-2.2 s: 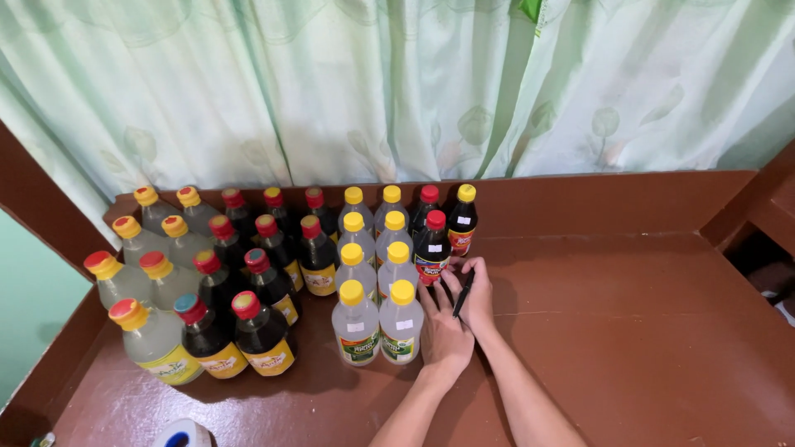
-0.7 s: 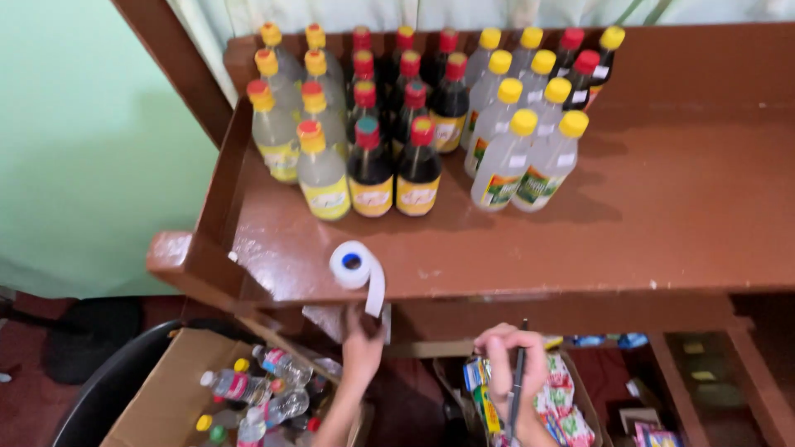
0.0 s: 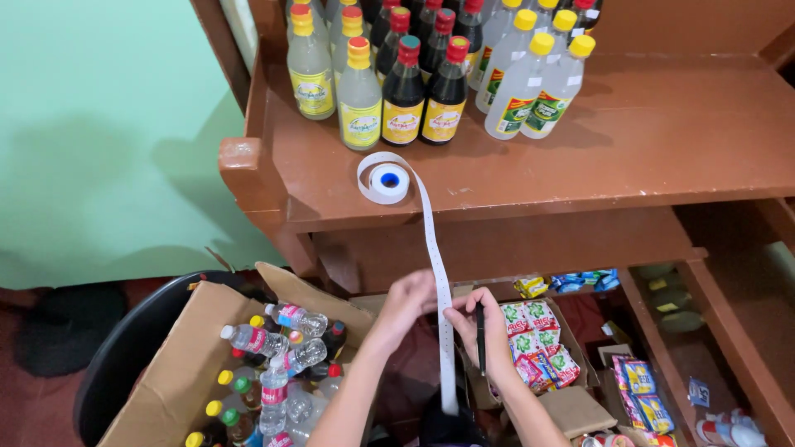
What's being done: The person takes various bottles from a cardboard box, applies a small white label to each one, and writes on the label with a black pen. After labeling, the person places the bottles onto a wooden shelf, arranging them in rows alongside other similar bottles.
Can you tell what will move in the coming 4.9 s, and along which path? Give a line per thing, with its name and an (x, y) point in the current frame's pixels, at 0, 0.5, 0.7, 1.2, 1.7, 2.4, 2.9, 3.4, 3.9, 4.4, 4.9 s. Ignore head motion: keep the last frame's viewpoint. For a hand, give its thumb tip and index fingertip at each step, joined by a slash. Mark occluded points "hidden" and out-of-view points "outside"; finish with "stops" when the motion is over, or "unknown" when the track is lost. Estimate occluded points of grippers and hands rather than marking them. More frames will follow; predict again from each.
black pen: (481, 338) (455, 341) (469, 335) (481, 341) (483, 398) (481, 436) (434, 423) (418, 428) (428, 406) (400, 374) (424, 348)
dark sauce bottle with red cap and yellow label: (333, 335) (333, 335) (333, 335) (333, 335) (333, 335) (333, 335) (333, 335) (352, 335) (356, 339) (368, 353) (402, 313)
small white label: hidden hidden hidden hidden hidden (439, 414) (395, 403) (379, 402) (388, 380) (405, 306) (441, 275)
left hand: (430, 276)/(443, 278) (434, 308)/(436, 295) (436, 307)/(437, 296) (439, 309)/(431, 302) (450, 350)/(452, 349) (418, 430)/(410, 411) (349, 398)/(335, 373) (364, 339)/(350, 322) (353, 335)/(346, 324) (351, 310)/(360, 302) (412, 328)/(394, 281)
right hand: (448, 311)/(467, 310) (440, 304)/(455, 304) (443, 298)/(462, 302) (462, 301)/(478, 303) (464, 364)/(473, 367) (444, 416)/(462, 411) (404, 404)/(413, 400) (391, 404)/(399, 400) (398, 383)/(406, 377) (370, 374)/(407, 340) (405, 331)/(446, 313)

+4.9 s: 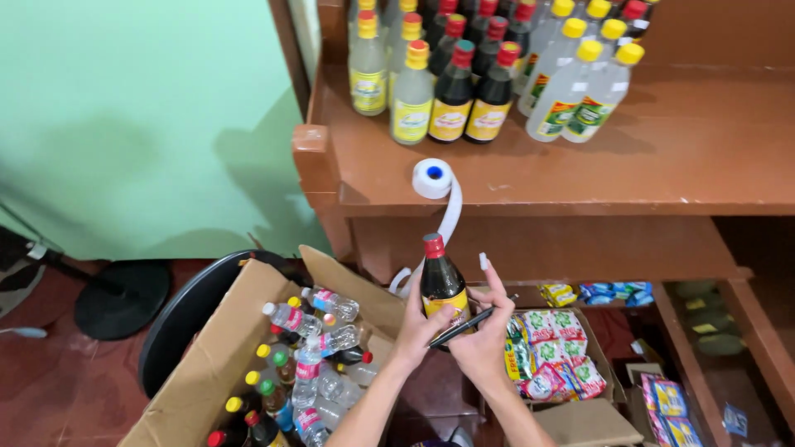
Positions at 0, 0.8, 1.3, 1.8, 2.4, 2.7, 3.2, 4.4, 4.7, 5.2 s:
black pen: (462, 327) (512, 348) (507, 345) (545, 326) (534, 360) (553, 343) (548, 346) (626, 406) (645, 423) (635, 398)
dark sauce bottle with red cap and yellow label: (443, 293) (469, 306) (472, 305) (482, 319) (488, 323) (494, 329) (493, 329) (522, 351) (522, 354) (509, 339)
small white label: (483, 261) (485, 297) (490, 301) (495, 320) (510, 324) (505, 337) (505, 327) (534, 340) (534, 345) (515, 316)
left hand: (452, 308)/(435, 265) (491, 319)/(460, 270) (498, 318)/(455, 269) (501, 340)/(470, 281) (511, 347)/(480, 288) (516, 356)/(482, 291) (497, 327)/(488, 293) (519, 344)/(515, 297) (515, 340)/(519, 302) (474, 319)/(503, 289)
right hand: (444, 310)/(485, 296) (492, 303)/(524, 307) (492, 302)/(524, 302) (507, 320)/(527, 293) (501, 326)/(538, 308) (507, 333)/(537, 303) (514, 329)/(531, 303) (608, 359)/(561, 346) (585, 354)/(591, 369) (625, 338)/(624, 342)

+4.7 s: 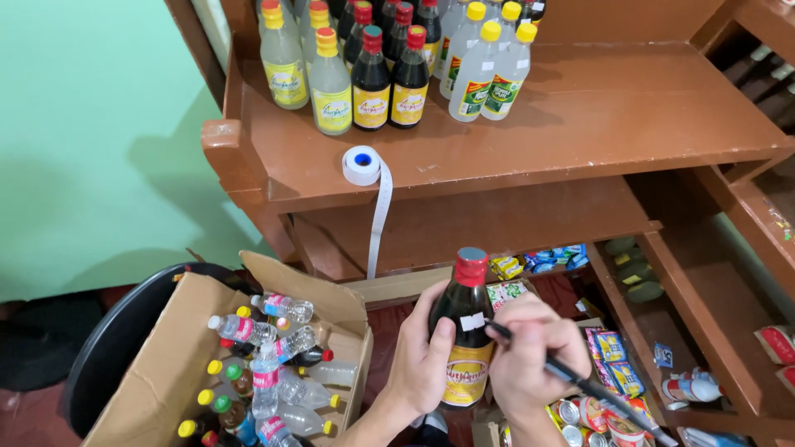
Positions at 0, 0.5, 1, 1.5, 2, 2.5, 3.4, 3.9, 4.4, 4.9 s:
black pen: (571, 376) (562, 355) (512, 357) (522, 362) (521, 359) (519, 357) (523, 361) (526, 365) (530, 366) (490, 352)
dark sauce bottle with red cap and yellow label: (461, 332) (449, 319) (439, 313) (437, 310) (436, 306) (434, 306) (435, 311) (437, 313) (435, 312) (423, 307)
small white label: (472, 322) (452, 297) (448, 300) (448, 299) (447, 297) (444, 296) (445, 301) (448, 306) (446, 305) (432, 306)
left hand: (451, 319)/(457, 284) (411, 305)/(441, 273) (427, 301)/(428, 269) (430, 297)/(425, 266) (427, 297)/(422, 262) (426, 295)/(420, 263) (439, 305)/(423, 270) (438, 307)/(424, 273) (435, 307)/(420, 272) (422, 307)/(409, 269)
right hand: (515, 322)/(523, 335) (548, 301)/(549, 305) (480, 307)/(491, 313) (482, 307)/(491, 324) (485, 293)/(490, 327) (482, 289)/(490, 325) (484, 294)/(491, 328) (488, 300)/(492, 334) (487, 302)/(491, 330) (440, 301)/(456, 299)

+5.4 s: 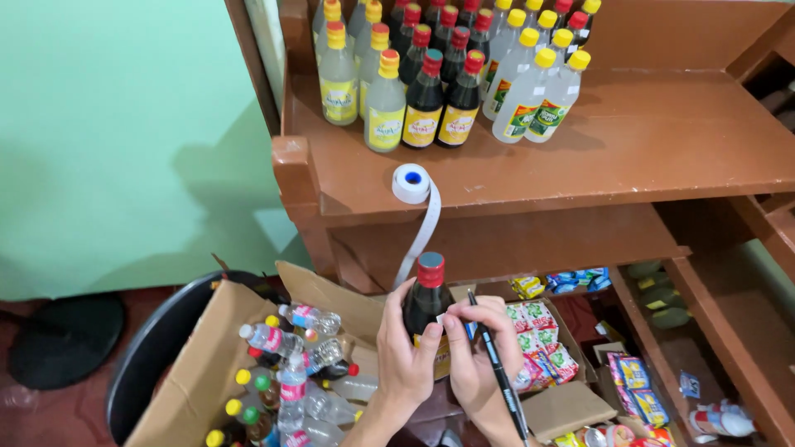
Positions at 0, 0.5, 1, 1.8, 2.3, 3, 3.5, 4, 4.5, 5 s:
black pen: (497, 364) (498, 211) (482, 259) (469, 291) (472, 306) (488, 306) (491, 305) (482, 293) (476, 275) (484, 267)
dark sauce bottle with red cap and yellow label: (427, 318) (383, 215) (364, 161) stops
small white label: (442, 319) (455, 186) (443, 179) stops
small white label: hidden hidden hidden hidden hidden hidden hidden (439, 245) (429, 238) (428, 194)
left hand: (438, 320)/(415, 281) (386, 216)/(368, 190) (371, 164)/(343, 137) (432, 286)/(426, 265) (436, 282)/(437, 272) (443, 278)/(424, 251) (441, 264)/(432, 248) (431, 250)/(428, 248) (426, 240)/(420, 236) (424, 198)/(421, 194)
right hand: (449, 317)/(467, 310) (465, 178)/(474, 176) (470, 225)/(469, 221) (440, 266)/(454, 263) (451, 268)/(472, 273) (467, 264)/(482, 271) (468, 261)/(484, 264) (447, 264)/(470, 255) (441, 247)/(457, 242) (450, 238)/(466, 234)

